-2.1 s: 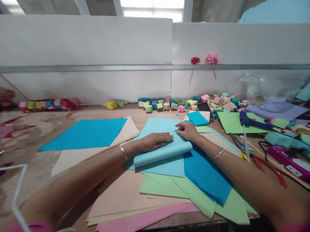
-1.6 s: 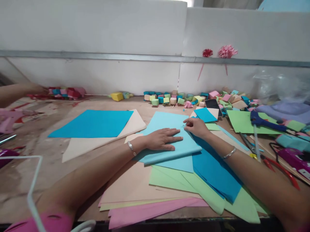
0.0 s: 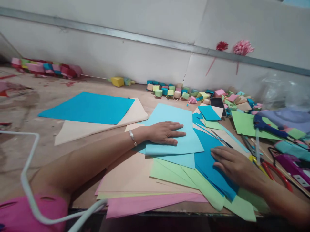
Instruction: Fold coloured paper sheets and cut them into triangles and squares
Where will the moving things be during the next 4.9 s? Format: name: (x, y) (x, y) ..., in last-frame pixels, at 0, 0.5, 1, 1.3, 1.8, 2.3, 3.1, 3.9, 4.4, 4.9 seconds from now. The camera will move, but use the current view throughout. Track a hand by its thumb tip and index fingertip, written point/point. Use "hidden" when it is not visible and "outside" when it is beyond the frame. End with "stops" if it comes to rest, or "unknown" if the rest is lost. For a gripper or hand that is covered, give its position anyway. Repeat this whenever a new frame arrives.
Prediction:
light blue paper sheet: (173, 130) (170, 131) (172, 131) (174, 131) (171, 131) (170, 133) (169, 130) (180, 121) (188, 117) (182, 119)
left hand: (178, 145)/(187, 135) (177, 145)/(186, 136) (178, 146)/(186, 136) (176, 144)/(186, 137) (178, 145)/(187, 135) (173, 118)/(179, 112) (165, 114)/(165, 113) (164, 115)/(164, 116) (169, 106)/(168, 108) (191, 139)/(192, 125)
right hand: (214, 163)/(208, 156) (176, 180)/(170, 154) (151, 195)/(146, 159) (157, 188)/(148, 161) (210, 164)/(203, 153) (193, 151)/(188, 150) (187, 138)/(179, 137) (197, 129)/(197, 134) (204, 126)/(201, 129) (205, 135)/(197, 131)

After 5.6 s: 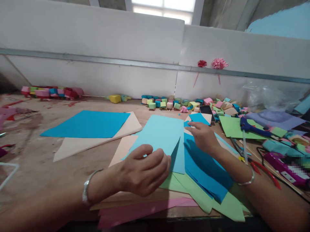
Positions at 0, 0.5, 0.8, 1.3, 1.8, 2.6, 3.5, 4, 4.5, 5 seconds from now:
light blue paper sheet: (160, 139) (158, 144) (157, 144) (157, 140) (150, 132) (156, 134) stops
left hand: (164, 170)/(169, 165) (148, 193)/(147, 178) (147, 201)/(145, 177) (149, 186)/(144, 168) (120, 153)/(129, 142) (134, 167)/(141, 166) (133, 166)/(141, 166) (132, 169)/(142, 165) (130, 174)/(142, 169) (128, 179)/(142, 166)
right hand: (191, 133)/(184, 130) (179, 156)/(179, 160) (179, 153)/(182, 158) (174, 148)/(183, 153) (179, 131)/(178, 131) (169, 139)/(174, 142) (166, 136)/(170, 139) (167, 137)/(173, 141) stops

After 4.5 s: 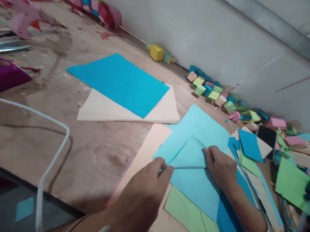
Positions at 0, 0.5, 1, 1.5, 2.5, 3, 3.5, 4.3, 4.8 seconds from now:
light blue paper sheet: (194, 139) (194, 139) (192, 139) (192, 139) (191, 139) (195, 140) (196, 140) (198, 138) (203, 139)
left hand: (156, 181)/(168, 179) (151, 183)/(169, 174) (151, 182)/(168, 173) (155, 184)/(169, 176) (192, 211)/(199, 178) (172, 195)/(172, 175) (183, 191)/(179, 170) (184, 165)/(191, 151) (183, 165)/(190, 150)
right hand: (205, 150)/(209, 155) (203, 149)/(209, 155) (203, 148)/(208, 156) (202, 148)/(208, 155) (202, 148)/(207, 155) (202, 148)/(206, 154) (209, 148)/(209, 151) (215, 148)/(216, 152) (203, 180)/(193, 163)

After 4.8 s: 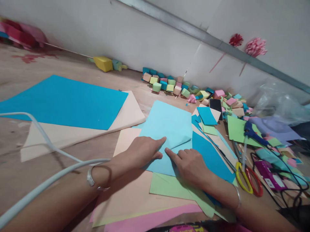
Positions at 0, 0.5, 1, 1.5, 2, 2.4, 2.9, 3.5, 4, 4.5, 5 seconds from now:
light blue paper sheet: (170, 127) (169, 127) (169, 127) (170, 133) (171, 142) (170, 141) (170, 129) (173, 128) stops
left hand: (160, 155)/(164, 141) (159, 154)/(163, 141) (160, 153)/(164, 140) (148, 145)/(164, 140) (153, 157)/(163, 156) (151, 155)/(163, 152) (155, 145)/(154, 135) (156, 146)/(160, 145) (185, 187)/(181, 151) (159, 181)/(159, 153) (161, 164)/(160, 153)
right hand: (179, 158)/(168, 150) (208, 147)/(200, 137) (198, 146)/(191, 139) (191, 145)/(187, 147) (189, 156)/(185, 154) (190, 152)/(187, 153) (186, 147)/(189, 151) (188, 148)/(185, 149) (185, 154)/(183, 153) (185, 157)/(176, 151) (222, 162)/(215, 158)

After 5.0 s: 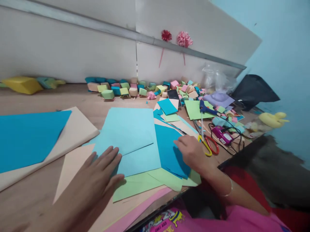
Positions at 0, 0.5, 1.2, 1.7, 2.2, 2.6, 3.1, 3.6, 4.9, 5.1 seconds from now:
slim metal craft knife: (180, 130) (180, 130) (189, 134) (168, 151) (164, 150) (165, 152) (158, 154) (157, 148) (143, 158) (139, 159)
left hand: (123, 171)/(124, 161) (136, 140)/(135, 136) (137, 144)/(137, 137) (138, 147)/(140, 139) (142, 155)/(151, 147) (142, 154)/(151, 146) (142, 154)/(151, 147) (142, 155)/(150, 147) (128, 158)/(138, 149) (128, 159)/(138, 150)
right hand: (181, 144)/(176, 143) (217, 151)/(211, 147) (201, 145)/(198, 143) (185, 153)/(179, 150) (181, 151)/(172, 148) (183, 155)/(173, 151) (174, 157)/(165, 153) (174, 148)/(166, 145) (163, 157)/(153, 154) (160, 159)/(149, 156)

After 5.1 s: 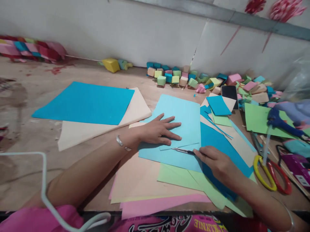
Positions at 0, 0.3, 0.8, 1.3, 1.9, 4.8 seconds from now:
light blue paper sheet: (178, 122) (178, 122) (178, 121) (176, 121) (175, 122) (177, 131)
slim metal craft knife: (186, 151) (185, 152) (183, 153) (178, 154) (216, 129) (223, 138)
right hand: (203, 159)/(192, 152) (203, 161)/(192, 152) (202, 161)/(192, 152) (196, 162)/(186, 156) (223, 137)/(217, 129) unknown

